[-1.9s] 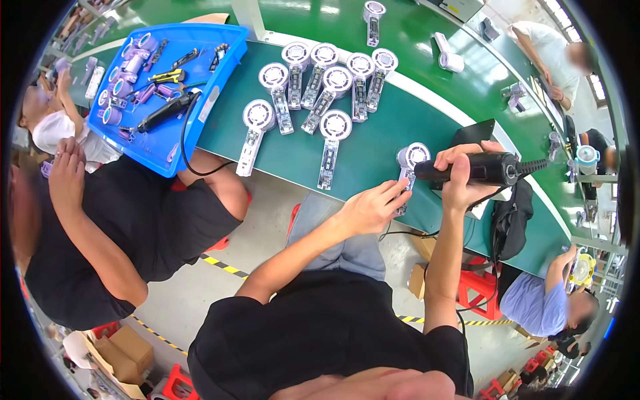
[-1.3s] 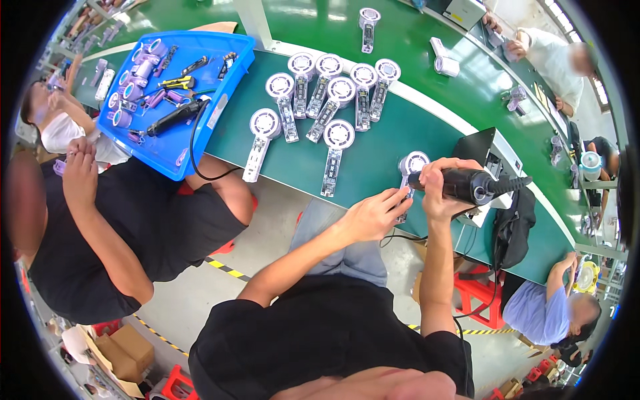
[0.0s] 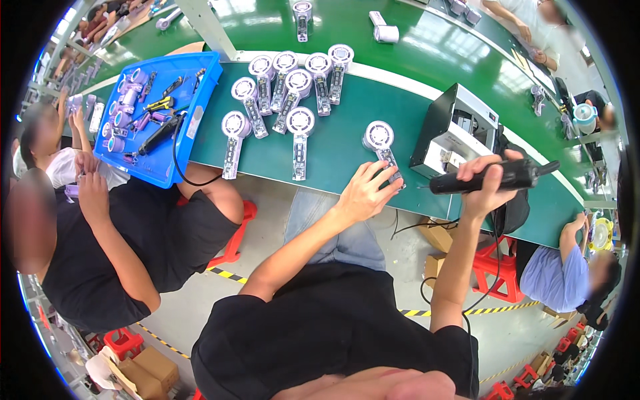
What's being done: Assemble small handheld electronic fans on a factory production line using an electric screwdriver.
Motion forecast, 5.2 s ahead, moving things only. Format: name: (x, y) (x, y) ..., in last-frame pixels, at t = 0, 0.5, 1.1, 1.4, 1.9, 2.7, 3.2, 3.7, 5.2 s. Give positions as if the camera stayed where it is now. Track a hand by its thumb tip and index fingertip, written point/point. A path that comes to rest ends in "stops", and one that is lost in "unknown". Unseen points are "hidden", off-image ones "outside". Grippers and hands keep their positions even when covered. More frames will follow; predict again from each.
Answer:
black corded electric screwdriver: (486, 178) (466, 177) (461, 180) (471, 186) (529, 192) (505, 164) (479, 175) (460, 182) (547, 205)
lilac handheld fan: (384, 151) (384, 149) (388, 149) (391, 150) (389, 149) (386, 150) (385, 150) (385, 151) (423, 52)
left hand: (394, 192)/(400, 181) (393, 193)/(400, 181) (391, 193)/(400, 182) (391, 191)/(398, 182) (393, 190)/(405, 174) (391, 191)/(402, 176) (393, 191)/(403, 176) (393, 191)/(403, 177) (408, 224)/(413, 224)
right hand: (495, 167)/(509, 150) (463, 165)/(481, 150) (442, 167)/(467, 158) (463, 180)/(484, 166) (543, 179)/(559, 168) (508, 145)/(523, 139) (488, 156)/(499, 146) (462, 171)/(480, 157) (556, 201)/(566, 187)

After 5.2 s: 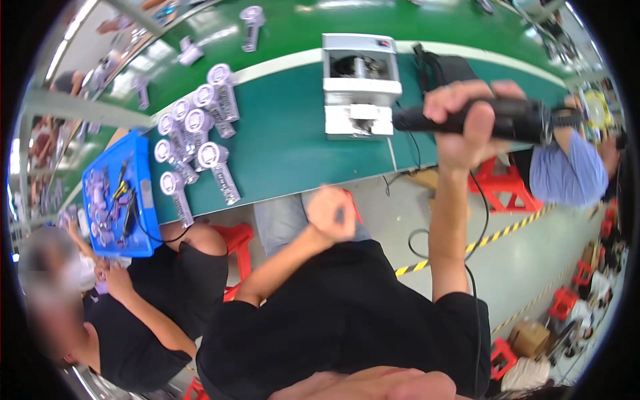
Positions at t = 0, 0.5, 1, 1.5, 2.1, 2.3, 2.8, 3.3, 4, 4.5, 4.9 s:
black corded electric screwdriver: (474, 118) (434, 181) (415, 247) (400, 238) (396, 252) (396, 246) (489, 302) (564, 214) (532, 165) (578, 164) (573, 171)
left hand: (347, 199)/(348, 198) (411, 230)/(415, 229) (400, 241)/(402, 236) (406, 248)/(412, 242) (404, 258)/(420, 232) (402, 250)/(409, 233) (398, 262)/(408, 247) (400, 276)/(415, 267) (399, 165)/(409, 153) (452, 125)/(452, 89) (450, 108)/(452, 94)
right hand: (481, 109)/(498, 80) (326, 193)/(401, 130) (327, 261)/(383, 203) (326, 252)/(372, 196) (332, 262)/(383, 214) (312, 262)/(363, 201) (472, 349)/(539, 251) unknown

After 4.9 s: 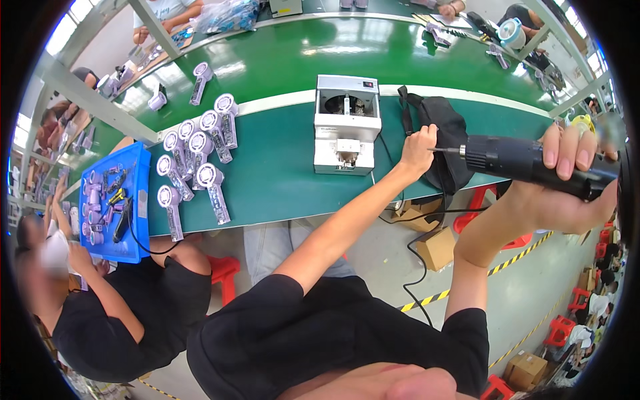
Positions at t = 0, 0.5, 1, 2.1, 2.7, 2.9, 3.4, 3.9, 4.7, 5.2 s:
black corded electric screwdriver: (535, 165) (441, 183) (354, 154) (367, 125) (308, 136) (306, 137) (298, 149) (361, 128) (282, 143) (276, 149)
lilac handheld fan: (213, 190) (213, 190) (210, 189) (290, 177) stops
left hand: (431, 144)/(432, 131) (357, 222)/(360, 211) (234, 211)/(219, 194) (308, 215)/(300, 184) stops
right hand: (616, 199)/(605, 149) (523, 240)/(521, 131) (360, 149)/(385, 88) (362, 112)/(381, 85) (298, 123)/(313, 102) (293, 127)/(309, 104) (283, 151)/(303, 120) (349, 114)/(371, 87) (273, 139)/(291, 103) (264, 150)/(282, 117)

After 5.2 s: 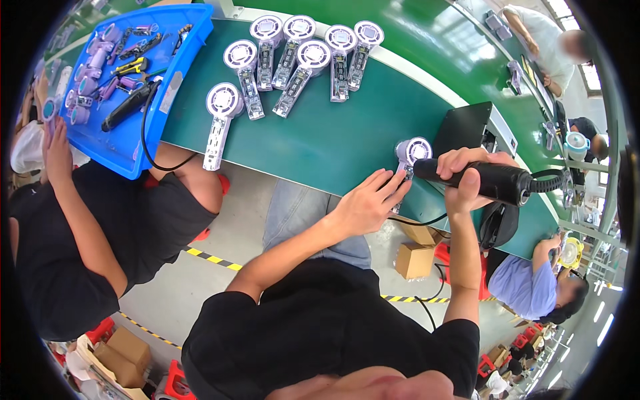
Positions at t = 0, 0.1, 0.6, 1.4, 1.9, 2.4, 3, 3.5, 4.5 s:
black corded electric screwdriver: (474, 178) (470, 179) (532, 212) (492, 210) (483, 215) (480, 227) (522, 204) (511, 216) (492, 214)
lilac handheld fan: (408, 170) (408, 169) (400, 153) (395, 148) stops
left hand: (392, 211)/(408, 184) (392, 211)/(408, 183) (396, 201)/(408, 172) (395, 197)/(405, 189) (392, 198)/(405, 189) (394, 198)/(405, 189) (398, 198)/(415, 176) stops
right hand: (468, 171)/(496, 153) (462, 172)/(491, 156) (544, 201)/(559, 189) (511, 210)/(521, 189) (490, 217)/(506, 198) (481, 237)/(497, 211) (537, 203)/(551, 183) (529, 217)/(542, 194) (511, 216)/(523, 191)

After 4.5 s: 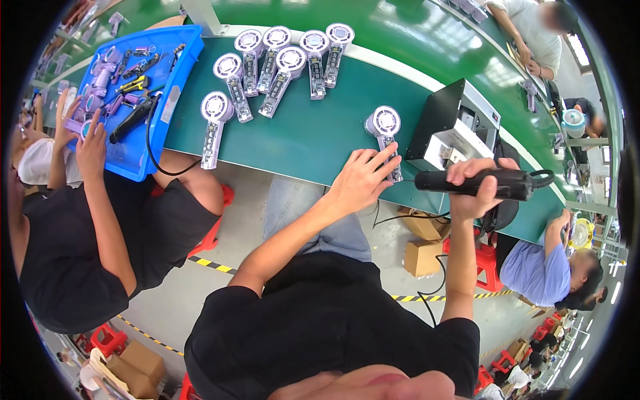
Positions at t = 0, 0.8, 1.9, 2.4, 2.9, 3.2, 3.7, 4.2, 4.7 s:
black corded electric screwdriver: (475, 183) (447, 207) (509, 216) (525, 217) (509, 171) (504, 164) (458, 142) (449, 151) (441, 145)
lilac handheld fan: (387, 140) (384, 140) (357, 5) stops
lilac handheld fan: (315, 61) (315, 61) (316, 55) (323, 78) (357, 146) (361, 138) (362, 135) (362, 137) (353, 131)
lilac handheld fan: (335, 52) (335, 52) (337, 47) (349, 77) (385, 152) (387, 145) (389, 145) (389, 145) (382, 142)
left hand: (387, 183)/(398, 160) (384, 184)/(398, 161) (342, 83)/(338, 62) (338, 116)/(347, 95) (366, 190)/(381, 168) (370, 181)/(385, 160) (374, 178)/(384, 158) (374, 181)/(382, 161) (367, 189)/(366, 156)
right hand: (493, 181)/(504, 155) (423, 207)/(455, 189) (510, 233)/(529, 205) (530, 218)/(549, 203) (520, 165)/(530, 144) (524, 155)/(527, 138) (463, 128)/(481, 113) (436, 138)/(464, 128) (415, 136)/(447, 113)

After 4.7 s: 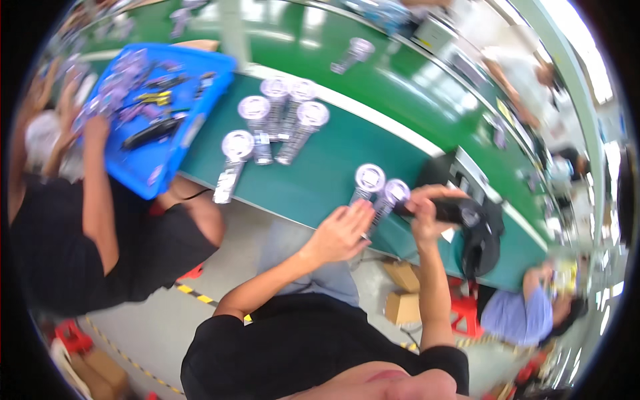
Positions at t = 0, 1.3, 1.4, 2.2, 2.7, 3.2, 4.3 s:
black corded electric screwdriver: (440, 209) (459, 237) (456, 243) (443, 253) (453, 250) (481, 248) (486, 260)
lilac handheld fan: (365, 189) (326, 170) (327, 170) (332, 167) stops
left hand: (367, 242)/(372, 212) (319, 194)/(324, 180) (321, 195)/(325, 180) (324, 200)/(325, 180) (321, 208)/(329, 185) (332, 204)/(334, 185) (335, 200)/(336, 180)
right hand: (419, 200)/(447, 182) (483, 246)/(488, 212) (472, 251)/(482, 217) (450, 255)/(467, 230) (457, 252)/(477, 230) (492, 249)/(511, 229) (502, 257)/(513, 240)

